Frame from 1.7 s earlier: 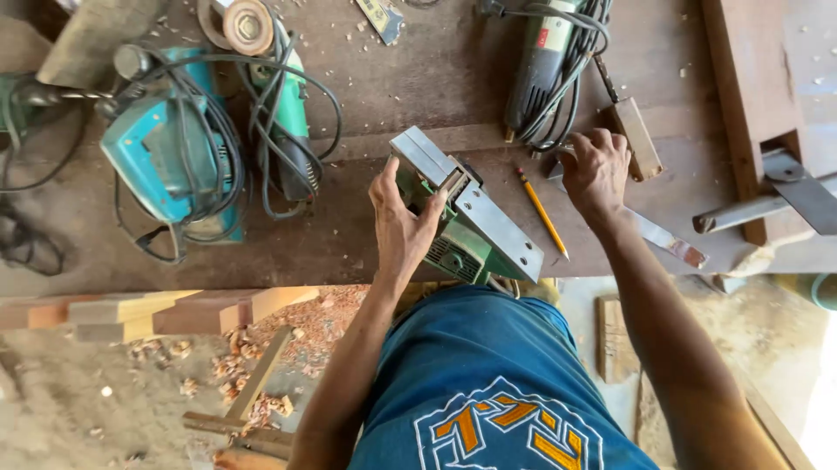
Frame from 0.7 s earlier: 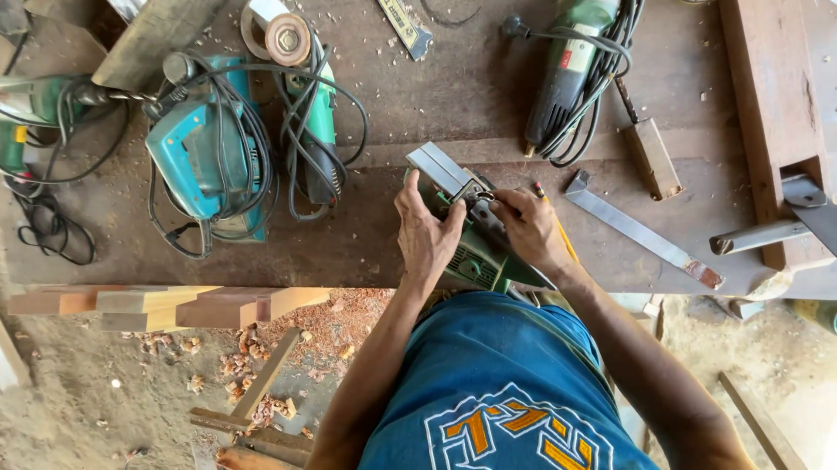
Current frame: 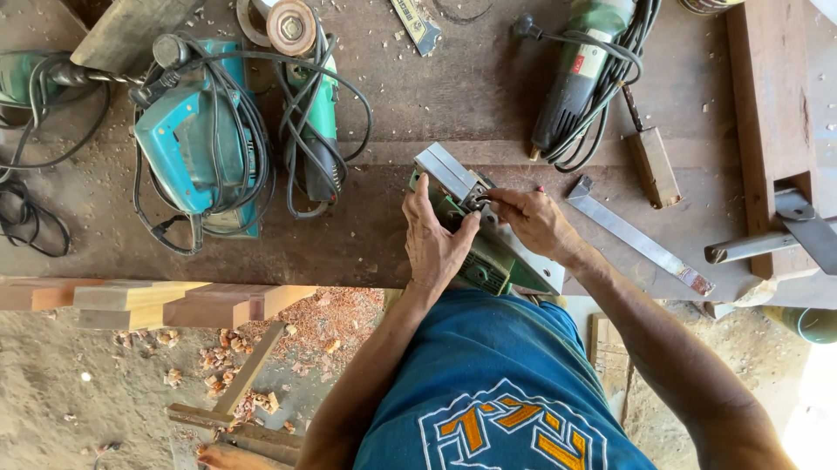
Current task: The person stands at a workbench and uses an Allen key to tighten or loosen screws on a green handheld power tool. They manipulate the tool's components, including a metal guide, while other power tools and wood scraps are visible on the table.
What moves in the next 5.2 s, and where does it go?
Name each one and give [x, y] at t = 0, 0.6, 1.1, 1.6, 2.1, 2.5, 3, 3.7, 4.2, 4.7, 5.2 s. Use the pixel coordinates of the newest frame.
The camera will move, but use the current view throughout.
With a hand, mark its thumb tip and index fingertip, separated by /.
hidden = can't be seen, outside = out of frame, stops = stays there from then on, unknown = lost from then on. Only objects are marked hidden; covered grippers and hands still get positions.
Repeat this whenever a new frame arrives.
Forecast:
L-shaped metal socket wrench: [494, 202] [494, 207] [510, 183] [504, 213] [499, 203] [499, 204] [497, 209] [503, 213] [513, 227] [511, 235] [512, 236]
right hand: [495, 206]/[487, 193] [490, 210]/[484, 198] [512, 187]/[494, 176] [495, 197]/[488, 200] [494, 194]/[486, 189] [488, 202]/[485, 202] [497, 197]/[487, 189] [495, 188]/[491, 192] [490, 192]/[489, 202] [487, 193]/[485, 203] [487, 193]/[487, 209]

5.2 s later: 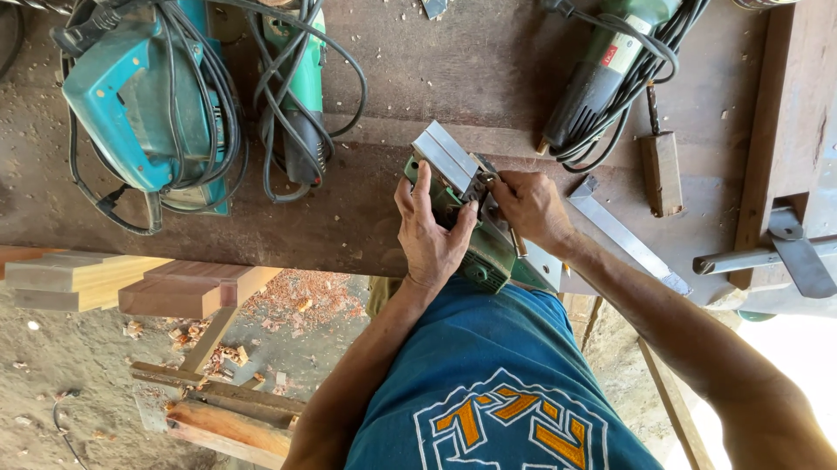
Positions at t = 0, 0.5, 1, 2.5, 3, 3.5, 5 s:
green electric planer: [481, 221] [481, 223] [472, 221] [515, 212] [519, 207] [518, 206] [492, 210]
L-shaped metal socket wrench: [509, 222] [511, 220] [487, 199] [663, 178] stops
steel try square: [628, 242] [628, 242] [628, 242] [643, 220] [664, 243] [645, 248] [581, 241]
left hand: [473, 207]/[420, 163] [475, 205]/[418, 163] [464, 198]/[416, 164] [471, 227]/[492, 176] [478, 197]/[507, 174] [477, 198]/[505, 179] [465, 204]/[491, 177]
right hand: [494, 180]/[491, 196] [493, 179]/[481, 184] [491, 173]/[488, 173] [652, 188]/[653, 179] [618, 192]/[619, 193] [607, 197]/[606, 194] [528, 187]/[527, 180]

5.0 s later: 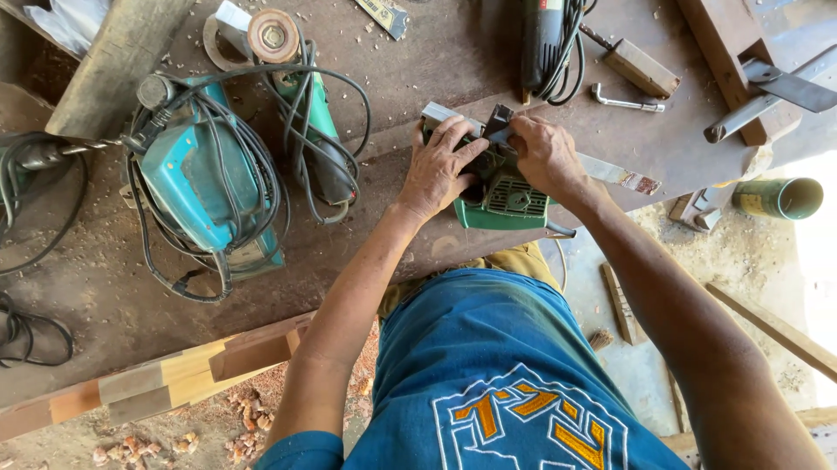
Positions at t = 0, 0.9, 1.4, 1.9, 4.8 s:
green electric planer: [497, 172] [494, 173] [492, 171] [492, 169] [450, 151]
steel try square: [582, 162] [564, 166] [567, 163] [576, 147] hidden
left hand: [472, 179]/[485, 143] [469, 176]/[483, 140] [470, 175]/[482, 136] [470, 177]/[482, 136] [484, 164]/[482, 158]
right hand: [518, 140]/[515, 134] [518, 144]/[508, 134] [515, 136]/[511, 131] [508, 120]/[509, 117] unknown

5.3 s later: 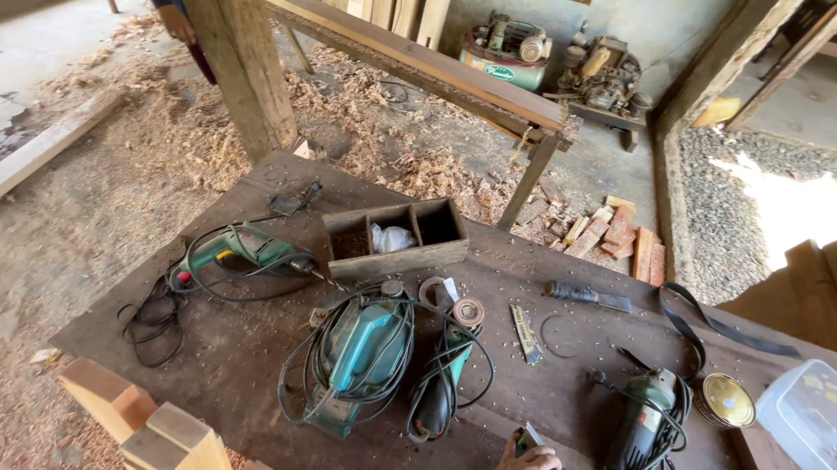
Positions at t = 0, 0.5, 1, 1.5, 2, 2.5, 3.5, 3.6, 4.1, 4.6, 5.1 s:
green electric planer: [530, 446] [537, 458] outside outside outside outside outside outside outside outside outside
left hand: outside outside outside/[577, 446] outside/[574, 453] outside/[573, 452] outside/[575, 455] outside/[571, 454] outside/[571, 454] outside/[571, 452] [565, 467]/[579, 432] outside/[564, 442]

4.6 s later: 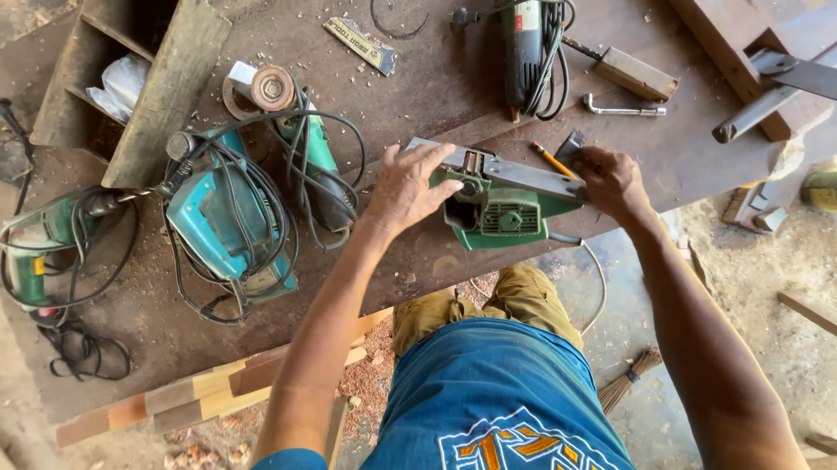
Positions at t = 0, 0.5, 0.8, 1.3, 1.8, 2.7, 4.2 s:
green electric planer: [494, 193] [497, 201] [490, 211] [484, 207] [485, 209] [483, 213] [492, 211]
steel try square: [625, 204] [657, 179] [649, 168] [632, 151] stops
left hand: [457, 188]/[450, 147] [456, 197]/[460, 156] [453, 211]/[462, 168] [445, 214]/[454, 180] [447, 212]/[453, 182] [444, 216]/[451, 185] [437, 237]/[466, 194]
right hand: [579, 162]/[577, 152] [602, 146]/[602, 139] [600, 166]/[609, 150] [547, 189]/[552, 169] [541, 194]/[543, 178] stops

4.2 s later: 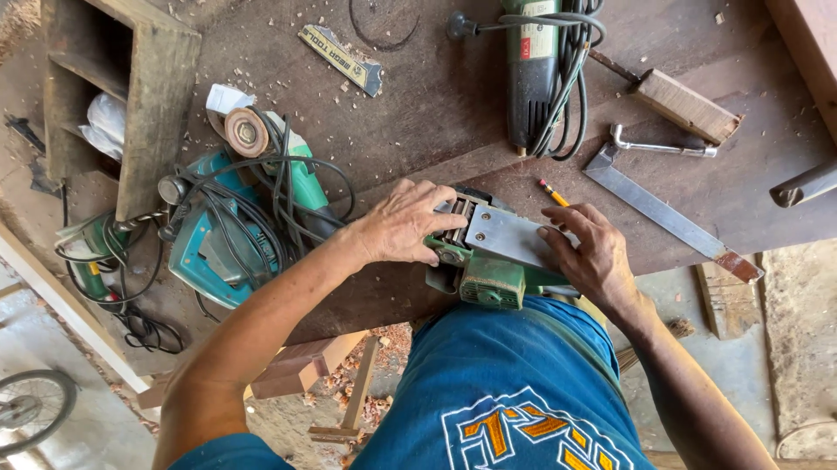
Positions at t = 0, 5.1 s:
green electric planer: [490, 247] [495, 209]
left hand: [430, 267]/[464, 224] [460, 231]/[449, 200]
right hand: [544, 232]/[547, 212] [622, 124]/[629, 118]

